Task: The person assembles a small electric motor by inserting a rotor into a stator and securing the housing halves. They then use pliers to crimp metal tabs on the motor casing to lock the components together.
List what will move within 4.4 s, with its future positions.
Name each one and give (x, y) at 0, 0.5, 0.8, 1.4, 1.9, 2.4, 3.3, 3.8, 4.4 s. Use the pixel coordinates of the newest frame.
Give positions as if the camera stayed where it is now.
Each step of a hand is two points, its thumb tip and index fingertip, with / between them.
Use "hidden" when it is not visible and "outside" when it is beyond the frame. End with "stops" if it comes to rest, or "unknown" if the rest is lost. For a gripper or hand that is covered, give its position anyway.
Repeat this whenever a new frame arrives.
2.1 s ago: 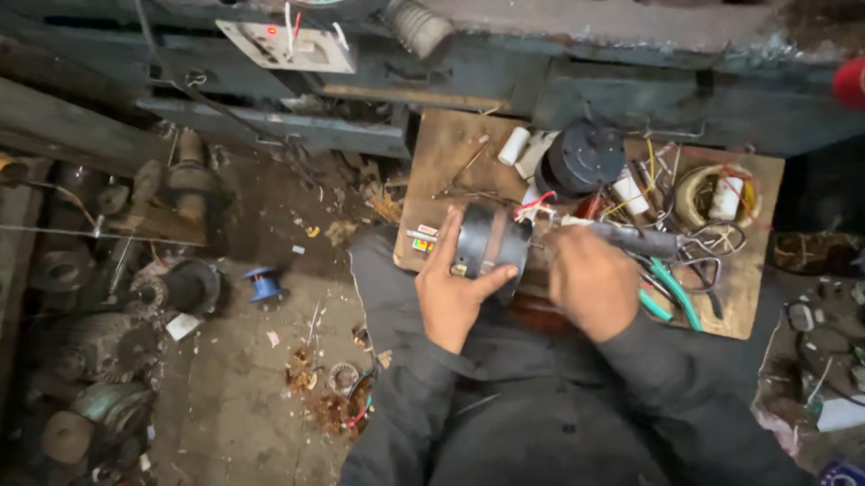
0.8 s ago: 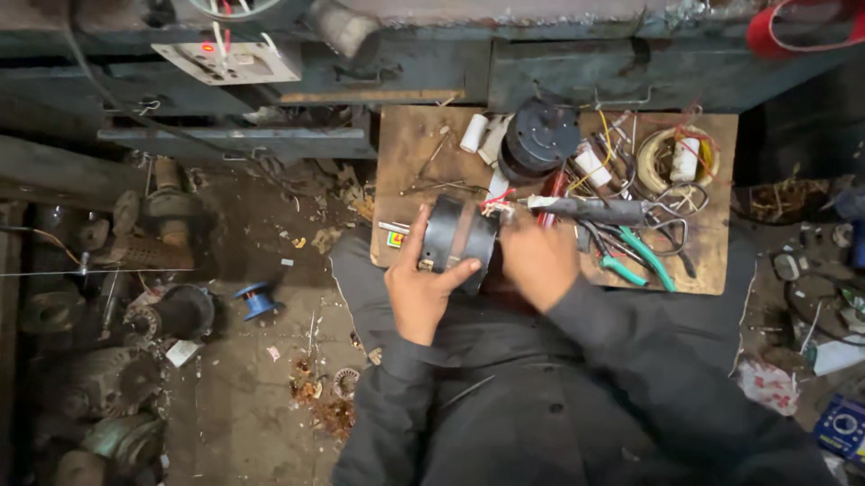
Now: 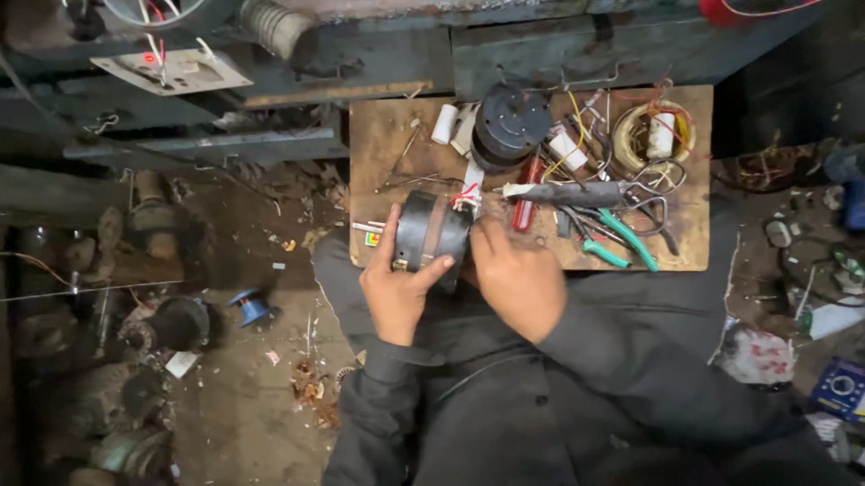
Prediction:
left hand: (452, 258)/(394, 206) (473, 270)/(387, 216) (469, 268)/(387, 217) (469, 272)/(391, 221) (460, 261)/(382, 214) stops
right hand: (489, 254)/(484, 227) (470, 234)/(479, 227) (472, 228)/(481, 225) (473, 224)/(483, 230) (473, 208)/(481, 236) (473, 202)/(482, 237) (465, 214)/(467, 230) (465, 210)/(473, 237) (463, 218)/(473, 236)

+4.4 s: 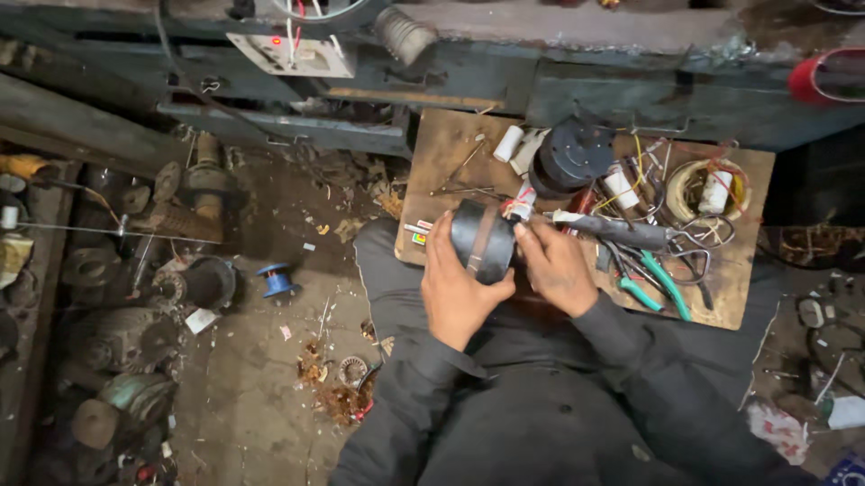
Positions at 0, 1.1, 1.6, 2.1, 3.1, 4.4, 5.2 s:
black motor with brown band: (481, 242) (462, 249) (464, 246) (467, 255) (493, 240) (505, 263) (493, 256)
green-handled pliers: (642, 274) (642, 274) (642, 274) (642, 274) (651, 295) (595, 345) (614, 314)
left hand: (511, 267)/(446, 207) (469, 295)/(416, 227) (471, 285)/(418, 227) (418, 272)/(444, 243) (441, 263)/(490, 236) (467, 301)/(488, 261) (505, 314)/(446, 240)
right hand: (517, 229)/(521, 249) (531, 238)/(506, 207) (540, 231)/(536, 206) (640, 267)/(652, 245) (652, 316)/(671, 312) (577, 349)/(607, 321) (610, 317)/(634, 293)

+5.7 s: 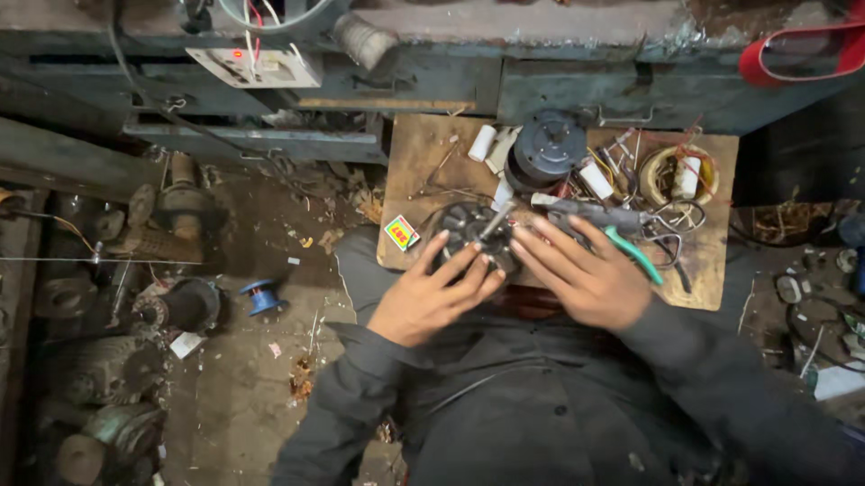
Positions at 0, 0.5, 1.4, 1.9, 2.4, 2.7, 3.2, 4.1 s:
black motor with brown band: (473, 240) (511, 271) (508, 284) (508, 267) (517, 274) (499, 271) (499, 259) (498, 259)
left hand: (463, 301)/(501, 272) (501, 332)/(526, 331) (478, 293)/(505, 255) (489, 407)/(501, 368) (568, 426)/(578, 364) (593, 439)/(603, 364) (528, 408)/(479, 312) (516, 289)/(454, 236)
right hand: (554, 273)/(525, 242) (561, 312)/(556, 291) (555, 287)/(544, 313) (557, 277)/(542, 303) (569, 285)/(554, 313) (548, 282)/(537, 307) (541, 280)/(540, 299) (536, 291)/(538, 288)

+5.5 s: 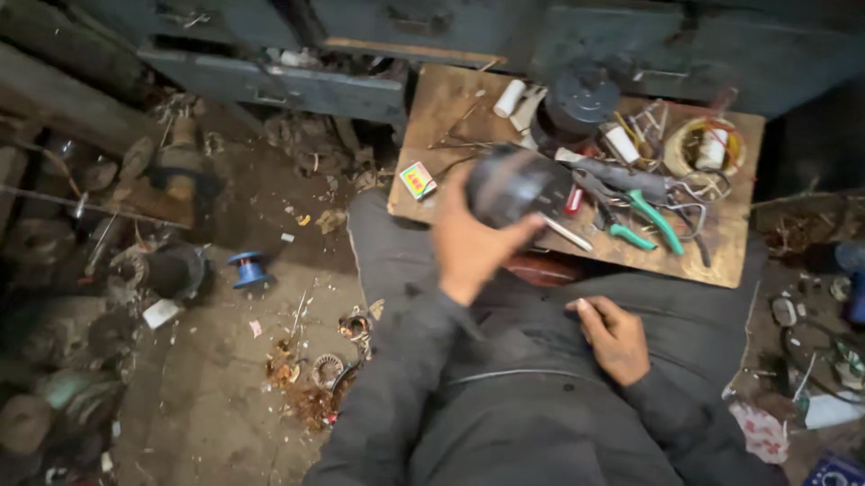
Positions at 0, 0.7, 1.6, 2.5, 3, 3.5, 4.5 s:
black motor with brown band: (514, 189) (493, 187) (474, 188) (504, 172) stops
long thin bolt: (464, 116) (464, 116) hidden (557, 265) (537, 237) (511, 181) hidden
left hand: (537, 218)/(474, 166) (510, 229)/(451, 169) (503, 251)/(421, 196) (537, 267)/(553, 243) (522, 231)/(522, 206) (492, 163)/(488, 154) (573, 210)/(555, 192)
right hand: (583, 306)/(574, 310) (603, 185)/(605, 178) (459, 129)/(442, 118) (592, 276)/(576, 266) (555, 256)/(545, 245) (540, 197)/(532, 186) (577, 186)/(564, 200)

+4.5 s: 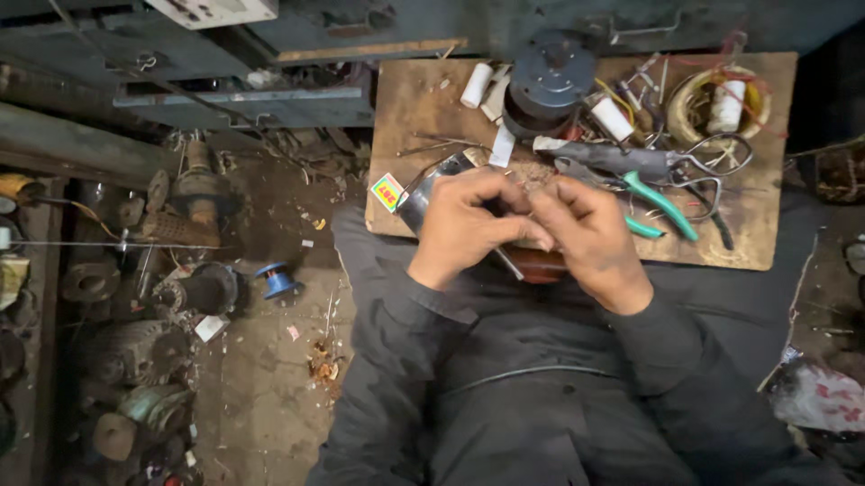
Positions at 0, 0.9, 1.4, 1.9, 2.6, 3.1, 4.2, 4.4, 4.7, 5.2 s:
black motor with brown band: (439, 197) (465, 212) (459, 209) (461, 207) (454, 211) (455, 212) (473, 201) (471, 200) (467, 203) (463, 200)
long thin bolt: hidden (533, 241) (529, 235) (511, 226) (504, 226) hidden (526, 205) (526, 203) (523, 206) hidden
left hand: (541, 230)/(518, 211) (468, 197)/(448, 162) (452, 196)/(423, 161) (452, 192)/(431, 165) (461, 216)/(399, 160) (459, 222)/(402, 177) (502, 229)/(443, 157) (501, 229)/(441, 158) stops
right hand: (543, 201)/(534, 214) (575, 240)/(578, 243) (553, 254)/(559, 246) (517, 230)/(523, 221) (517, 230)/(513, 255) (495, 219)/(510, 221) (557, 202)/(555, 193) (543, 208)/(549, 199) (542, 214)/(548, 200) (532, 205)/(538, 202)

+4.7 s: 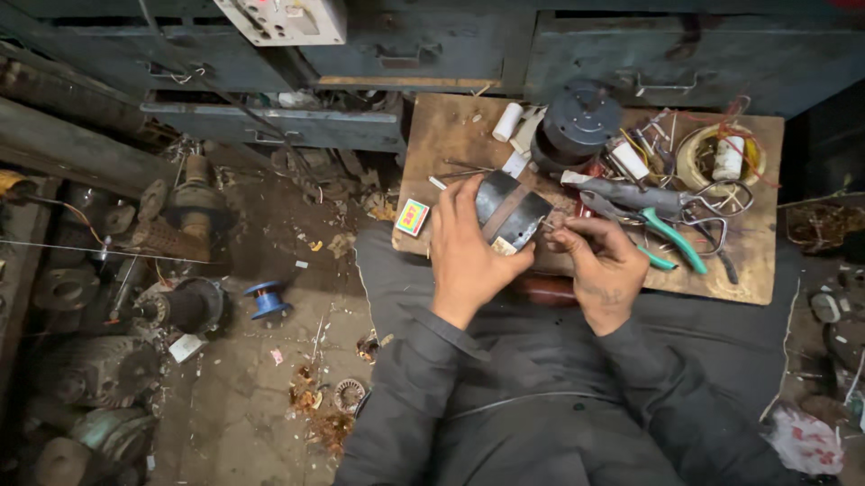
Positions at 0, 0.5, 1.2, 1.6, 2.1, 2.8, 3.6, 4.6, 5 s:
right hand: (564, 234)/(569, 222) (556, 225)/(560, 223) (556, 239)/(557, 226) (554, 229)/(558, 211) (560, 212)/(552, 241) (550, 222)/(563, 234) (565, 206)/(558, 238) (556, 204)/(549, 232) (562, 210)/(562, 219)

